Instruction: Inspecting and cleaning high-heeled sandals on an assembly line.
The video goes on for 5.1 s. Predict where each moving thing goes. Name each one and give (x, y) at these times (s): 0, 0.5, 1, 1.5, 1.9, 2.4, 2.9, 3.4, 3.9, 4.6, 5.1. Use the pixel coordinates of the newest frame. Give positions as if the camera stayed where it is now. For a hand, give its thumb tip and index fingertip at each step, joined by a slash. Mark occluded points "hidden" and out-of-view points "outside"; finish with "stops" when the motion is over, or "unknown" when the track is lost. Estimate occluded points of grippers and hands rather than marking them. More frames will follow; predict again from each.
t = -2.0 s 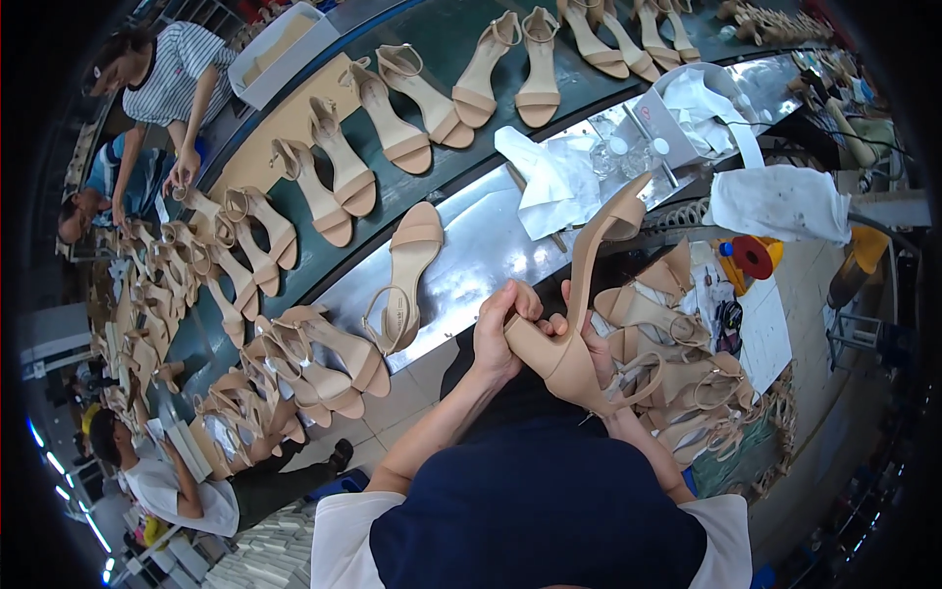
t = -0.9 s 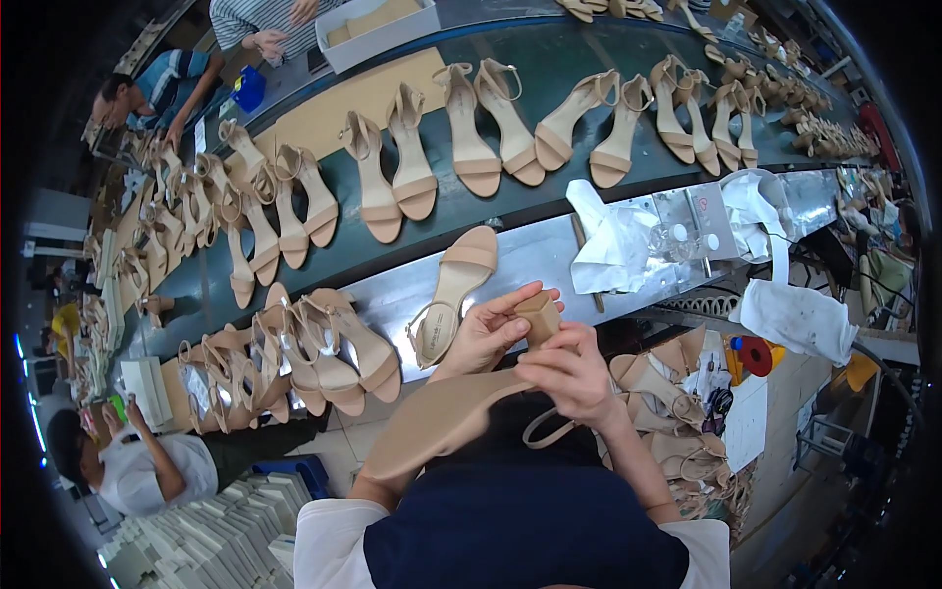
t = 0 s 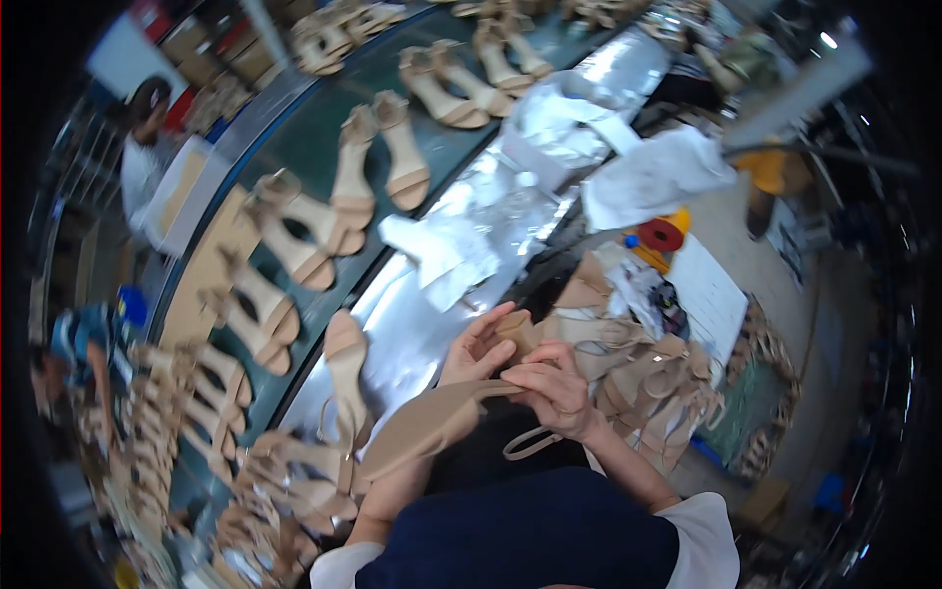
beige high-heeled sandal: (464, 401) (733, 273) (730, 265) (670, 328) (479, 437) (453, 479) (445, 470) (428, 343) (400, 333) (304, 315) (324, 305)
beige high-heeled sandal: (347, 375) (347, 375) (347, 375) (347, 375) (347, 375) (347, 375) (347, 375) (349, 381) (329, 396) (266, 362) (306, 349)
left hand: (508, 347)/(509, 310) (538, 347)/(541, 333) (533, 340)/(538, 333) (539, 326)/(541, 309) (516, 367)/(516, 335) (454, 410)/(446, 390) (443, 399)/(432, 381) (352, 408)/(365, 395) (369, 412)/(334, 405) (305, 384)/(274, 365) (339, 375)/(312, 367)
right hand: (524, 394)/(518, 373) (749, 291)/(752, 278) (744, 280)/(746, 268) (714, 330)/(713, 316) (528, 420)/(525, 408) (475, 457)/(470, 457) (465, 442)/(459, 437) (456, 354)/(447, 338) (414, 343)/(416, 328) (320, 325)/(324, 305) (341, 313)/(340, 303)

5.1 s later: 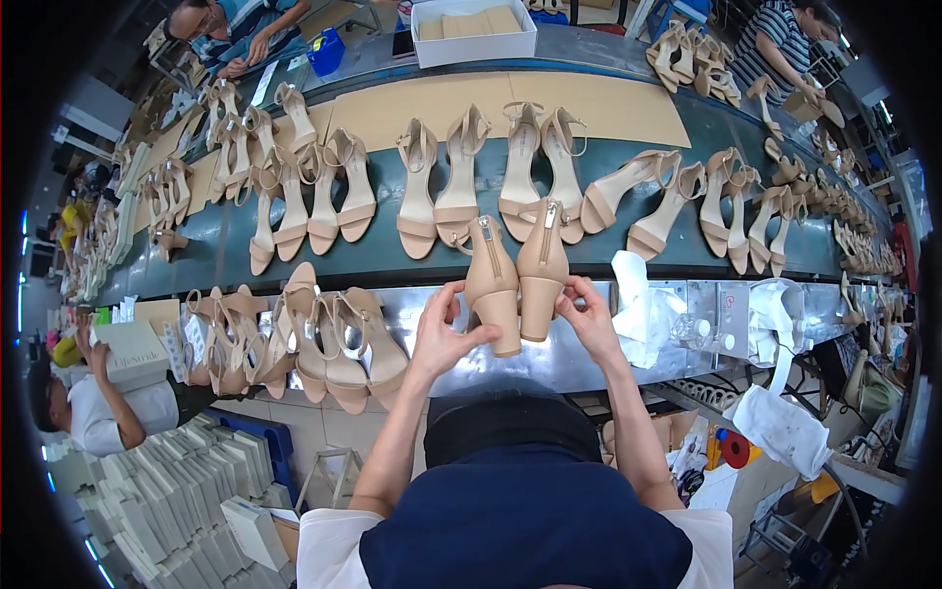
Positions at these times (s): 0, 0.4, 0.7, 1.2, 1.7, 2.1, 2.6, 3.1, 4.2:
beige high-heeled sandal: (542, 268) (549, 279) (535, 314) (535, 318) (535, 317) (523, 317) (524, 322) (514, 312) (533, 316)
beige high-heeled sandal: (492, 283) (461, 306) (462, 317) (464, 322) (468, 322) (463, 323) (458, 323) (467, 330) (493, 326)
white cleaning cloth: (768, 309) (768, 309) (768, 309) (768, 309) (768, 309) (768, 309) (768, 309) (768, 309) (764, 344)
left hand: (492, 327)/(467, 292) (442, 260)/(476, 269) (418, 260)/(477, 270) (421, 266)/(482, 273) (435, 266)/(488, 275) (431, 281)/(482, 277) (422, 285)/(501, 276) (407, 283)/(502, 262) (441, 276)/(515, 262)
right hand: (553, 293)/(551, 279) (558, 267)/(539, 274) (544, 277)/(525, 297) (548, 282)/(528, 297) (545, 280)/(527, 297) (521, 300)/(509, 297) (524, 306)/(523, 301) (731, 290)/(734, 281) (797, 352)/(789, 350)

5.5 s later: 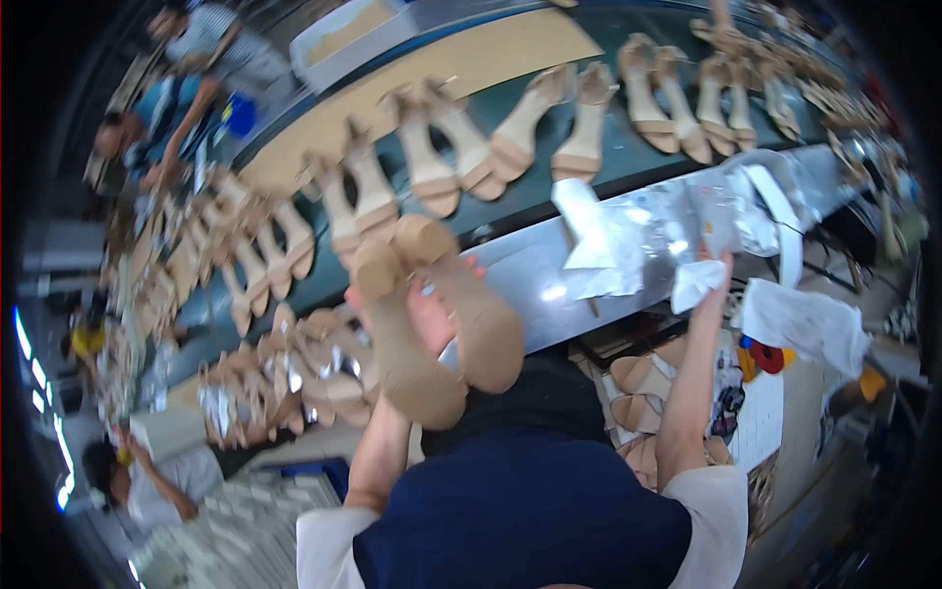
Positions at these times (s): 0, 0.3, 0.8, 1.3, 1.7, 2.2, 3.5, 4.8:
beige high-heeled sandal: (464, 299) (470, 288) (466, 271) (449, 276) (451, 276) (451, 272) (440, 259) (468, 311)
beige high-heeled sandal: (397, 331) (392, 328) (385, 324) (364, 331) (361, 326) (370, 328) (366, 314) (403, 351)
white cleaning cloth: (698, 283) (726, 223) (451, 346) (464, 362) (458, 358) (465, 341) (497, 333) (610, 249)
left hand: (412, 269)/(449, 252) (353, 287)/(440, 238) (360, 290)/(435, 238) (346, 300)/(427, 241) (348, 301)/(429, 244) (354, 292)/(435, 241) (347, 278)/(414, 226) (406, 366)/(450, 300)
right hand: (731, 253)/(706, 244) (718, 213)/(733, 220) (480, 364)/(469, 354) (484, 375)/(468, 365) (484, 375)/(467, 365) (489, 359)/(473, 350) (490, 388)/(473, 387) (476, 352)/(467, 283)

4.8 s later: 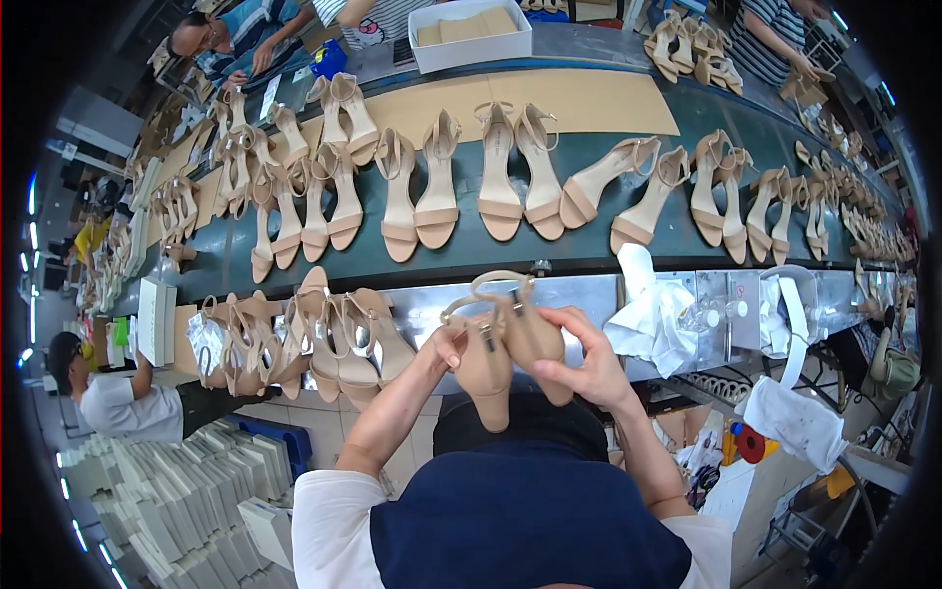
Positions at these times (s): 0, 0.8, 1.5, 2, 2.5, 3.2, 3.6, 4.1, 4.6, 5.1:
beige high-heeled sandal: (534, 336) (554, 365) (525, 347) (492, 359) (486, 362) stops
beige high-heeled sandal: (483, 358) (496, 374) (467, 281) stops
thin stick-like hand tool: (619, 329) (619, 329) (619, 329) (623, 314) (613, 326) (589, 354) (591, 354) (587, 354) (584, 354) hidden
left hand: (449, 370)/(506, 319) (493, 366)/(508, 341) (463, 363)/(458, 330) (464, 317)/(469, 327) (457, 316)/(466, 321) (467, 324)/(476, 323) (465, 323)/(484, 333) stops
right hand: (531, 375)/(540, 310) (576, 340)/(565, 336) (527, 348)/(514, 343) (619, 292)/(626, 286) (491, 361)/(500, 357) (489, 361)/(502, 366) (485, 361)/(500, 368) stops

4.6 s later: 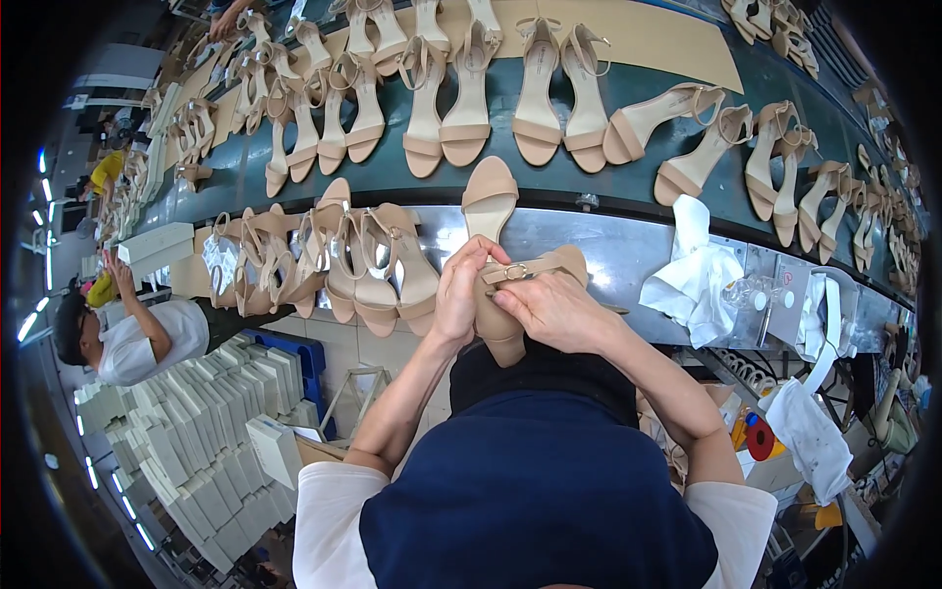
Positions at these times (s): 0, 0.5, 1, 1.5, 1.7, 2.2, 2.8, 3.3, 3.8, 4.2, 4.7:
beige high-heeled sandal: (508, 306) (507, 306) (508, 305) (511, 306) (512, 305) (514, 306) (519, 310) (584, 241) (582, 253) stops
beige high-heeled sandal: (489, 205) (489, 205) (489, 205) (489, 205) (489, 205) (489, 205) (489, 205) (489, 205) (497, 239) (522, 252) (529, 250)
thin stick-like hand tool: (614, 309) hidden hidden hidden hidden hidden hidden (675, 282) (661, 310) (687, 286) (717, 256)
left hand: (480, 256)/(501, 265) (478, 256)/(499, 265) (479, 255)/(499, 264) (488, 261)/(506, 268) (488, 260)/(507, 267) (491, 261)/(510, 268) (492, 260)/(510, 267) (592, 325)/(587, 299) (492, 257)/(488, 247) (544, 285)/(522, 263) (543, 288)/(527, 268)
right hand: (500, 297)/(513, 305) (501, 297)/(512, 305) (502, 288)/(515, 305) (506, 291)/(518, 304) (508, 294)/(520, 308) (515, 291)/(529, 312) (516, 302)/(532, 305) (674, 276)/(680, 259) (591, 275)/(595, 259) (610, 308)/(625, 288) (707, 268)/(722, 254)

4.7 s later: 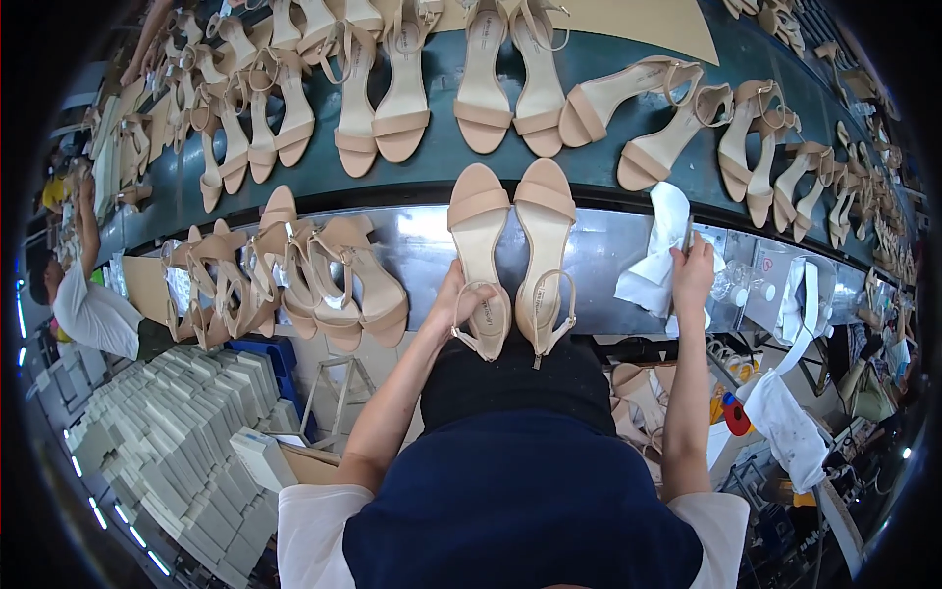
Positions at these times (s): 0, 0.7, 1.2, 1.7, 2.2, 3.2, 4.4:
beige high-heeled sandal: (545, 253) (542, 245) (574, 232) (569, 257) (555, 262) outside outside
beige high-heeled sandal: (478, 253) (480, 251) (479, 242) (481, 258) (476, 261) outside outside
thin stick-like hand tool: (687, 243) (679, 272) (679, 272) (679, 272) (679, 272) hidden hidden
left hand: (498, 287)/(479, 264) (473, 286)/(494, 252) (474, 188)/(508, 191) (428, 168)/(509, 193) (445, 191)/(514, 192) (476, 63)/(536, 87) (150, 223)/(137, 220)
right hand: (675, 253)/(692, 238) (550, 279)/(531, 255) (574, 211)/(554, 192) (582, 185)/(546, 202) (556, 187)/(520, 202) outside outside

